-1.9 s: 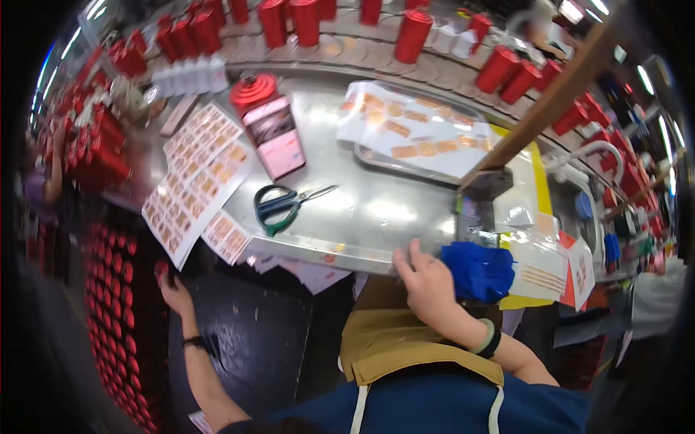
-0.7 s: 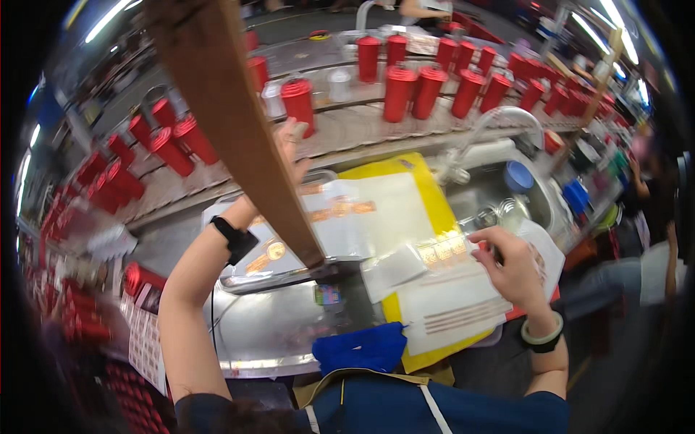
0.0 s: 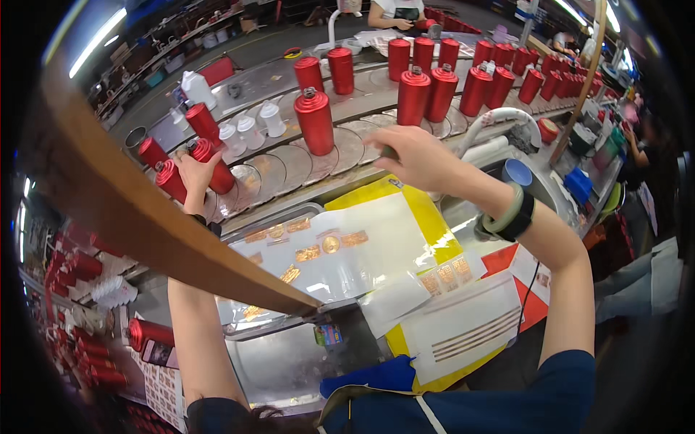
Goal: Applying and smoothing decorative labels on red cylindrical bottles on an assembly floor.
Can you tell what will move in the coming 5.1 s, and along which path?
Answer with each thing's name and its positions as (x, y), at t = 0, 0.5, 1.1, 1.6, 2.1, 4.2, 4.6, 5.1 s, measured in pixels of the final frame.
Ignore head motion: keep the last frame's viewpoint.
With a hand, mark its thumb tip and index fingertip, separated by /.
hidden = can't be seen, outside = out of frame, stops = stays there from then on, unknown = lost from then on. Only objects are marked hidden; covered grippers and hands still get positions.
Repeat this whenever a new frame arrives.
red cylindrical bottle: (175, 182) (222, 200) (213, 383) (305, 399) (350, 374) (350, 350) (353, 352) (353, 355)
red cylindrical bottle: (315, 122) (315, 122) (386, 126) (407, 157) (404, 172) (404, 172) (404, 172) hidden
thin gold decal strip: (476, 327) (476, 327) (476, 327) (476, 327) (476, 327) (476, 327) (456, 342) (398, 409)
dark flat scraper: (389, 153) (391, 122) (392, 94) (400, 123) (413, 174) hidden (474, 337) (436, 394)
left hand: (217, 153)/(187, 147) (225, 195)/(192, 175) (162, 388)/(176, 349) (246, 386)/(293, 360) (307, 340)/(349, 333) (373, 392)/(327, 362) (379, 393)/(333, 365) (375, 391)/(331, 369)
right hand: (380, 163)/(369, 142) (356, 104)/(348, 73) (390, 124)/(393, 94) (412, 148)/(409, 122) (386, 193)/(388, 173) (452, 323)/(458, 318) (454, 339)/(459, 335) (404, 400)/(409, 397)

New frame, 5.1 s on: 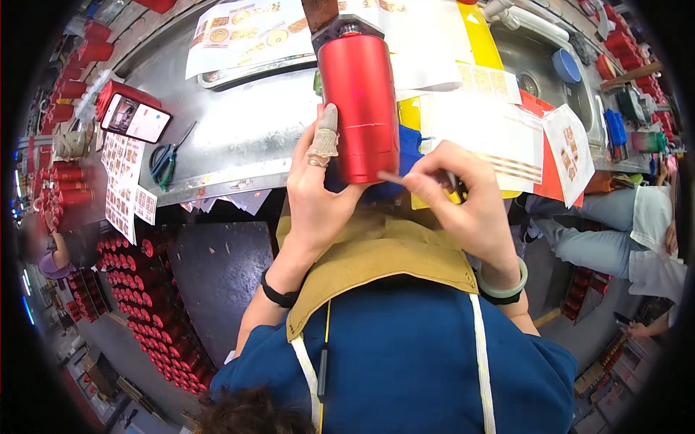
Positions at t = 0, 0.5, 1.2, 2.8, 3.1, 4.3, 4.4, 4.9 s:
thin gold decal strip: (404, 181) (371, 178) (376, 176) (390, 172) (400, 169) (402, 168) (395, 172) (404, 170)
dark flat scraper: (456, 184) (428, 179) (427, 176) (441, 175) stops
left hand: (369, 170)/(329, 107) (360, 179)/(327, 118) (359, 179)/(327, 118) (349, 177)/(339, 160) (359, 176)/(343, 164) (358, 176)/(360, 164) (357, 177)/(347, 159) (355, 177)/(359, 167)
right hand: (412, 178)/(418, 177) (391, 178)/(396, 174) (390, 174)/(397, 173) (405, 175)/(410, 173) stops

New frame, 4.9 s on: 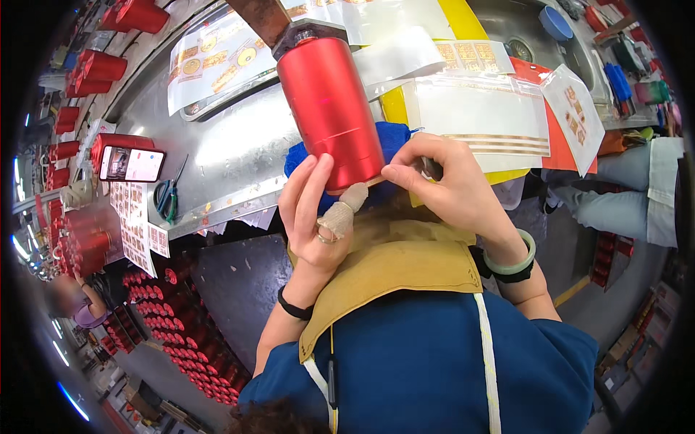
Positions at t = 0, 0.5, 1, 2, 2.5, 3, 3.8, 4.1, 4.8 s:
thin gold decal strip: (370, 182) (366, 184) (366, 184) (364, 183) (366, 184) (368, 183) (361, 186) (357, 188) (364, 185)
dark flat scraper: (430, 168) (431, 169) (432, 168) (431, 167) (426, 167) (425, 170) (414, 172) stops
left hand: (343, 186)/(342, 177) (334, 190)/(303, 169) (331, 188)/(313, 167) (339, 184)/(314, 167) (342, 185)/(320, 170) (350, 185)/(325, 168) (338, 186)/(310, 170) (340, 186)/(310, 172) (343, 187)/(315, 173)

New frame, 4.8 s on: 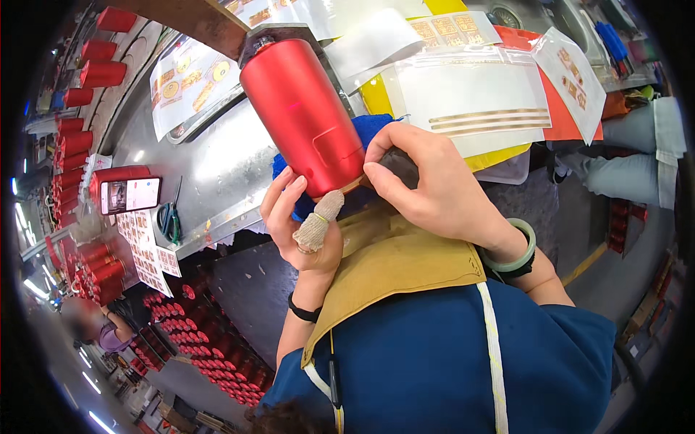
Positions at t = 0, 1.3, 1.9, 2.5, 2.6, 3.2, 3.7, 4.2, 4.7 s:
thin gold decal strip: (351, 186) (351, 186) (354, 183) (345, 185) (348, 181) (339, 187) (334, 190) (333, 189) (341, 187)
dark flat scraper: (400, 167) (400, 167) (407, 161) (422, 152) (421, 148) (373, 176) (367, 183) stops
left hand: (332, 189)/(299, 181) (336, 188)/(321, 180) (337, 189)/(321, 180) (360, 175)/(348, 161) (362, 172)/(338, 157) (335, 176)/(296, 145) (334, 185)/(286, 146) (333, 185)/(292, 143) (337, 176)/(307, 137)
right hand: (372, 169)/(379, 162) (371, 176)/(377, 164) (381, 164)/(383, 159) (424, 153)/(415, 125) (427, 152)/(419, 127) (397, 201)/(379, 197) (393, 201)/(376, 193) (390, 199)/(374, 192) (390, 197)/(373, 192)

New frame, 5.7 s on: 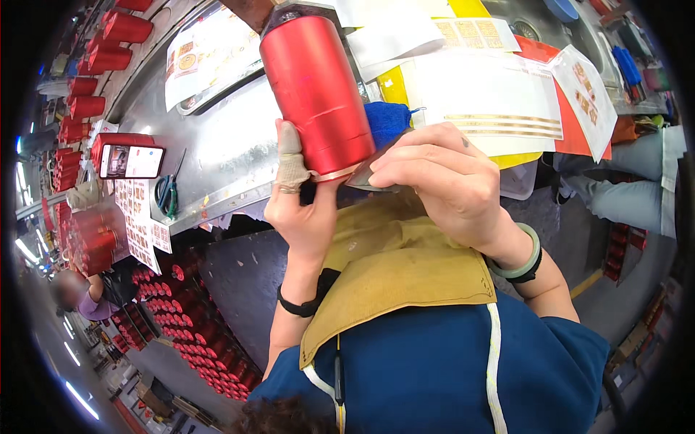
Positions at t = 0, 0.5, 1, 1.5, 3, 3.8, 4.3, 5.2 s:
thin gold decal strip: (338, 174) (343, 171) (346, 170) (341, 172) (356, 166) (353, 176) stops
dark flat scraper: (372, 169) (371, 169) (377, 168) (376, 167) (471, 129) hidden hidden hidden
left hand: (340, 166)/(297, 121) (338, 160)/(295, 120) (338, 164)/(294, 128) (345, 162)/(294, 122) (331, 166)/(311, 146) (376, 168)/(296, 97) (379, 167)/(306, 100) (371, 168)/(297, 94)
right hand: (402, 180)/(386, 174) (401, 178)/(384, 171) (412, 165)/(390, 160) (413, 170)/(392, 166) (477, 136)/(472, 120) (412, 8)/(414, 6) (281, 16)/(273, 7) outside

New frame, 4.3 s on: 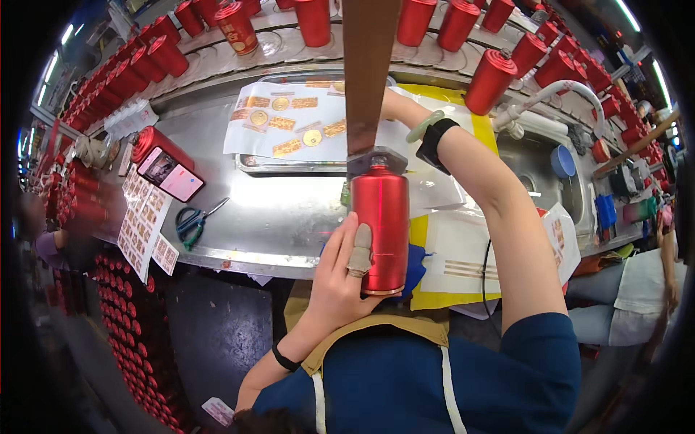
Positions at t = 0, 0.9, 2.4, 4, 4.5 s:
gold medallion label: (454, 125) (531, 149) (441, 234) (380, 256) (379, 256)
left hand: (395, 287)/(367, 229) (389, 286)/(367, 226) (380, 282)/(363, 226) (345, 259)/(342, 231) (350, 259)/(344, 221)
right hand: (347, 117)/(342, 102) (545, 130)/(548, 128) (474, 222)/(472, 205) (421, 262)/(420, 244) (407, 258)/(405, 257)

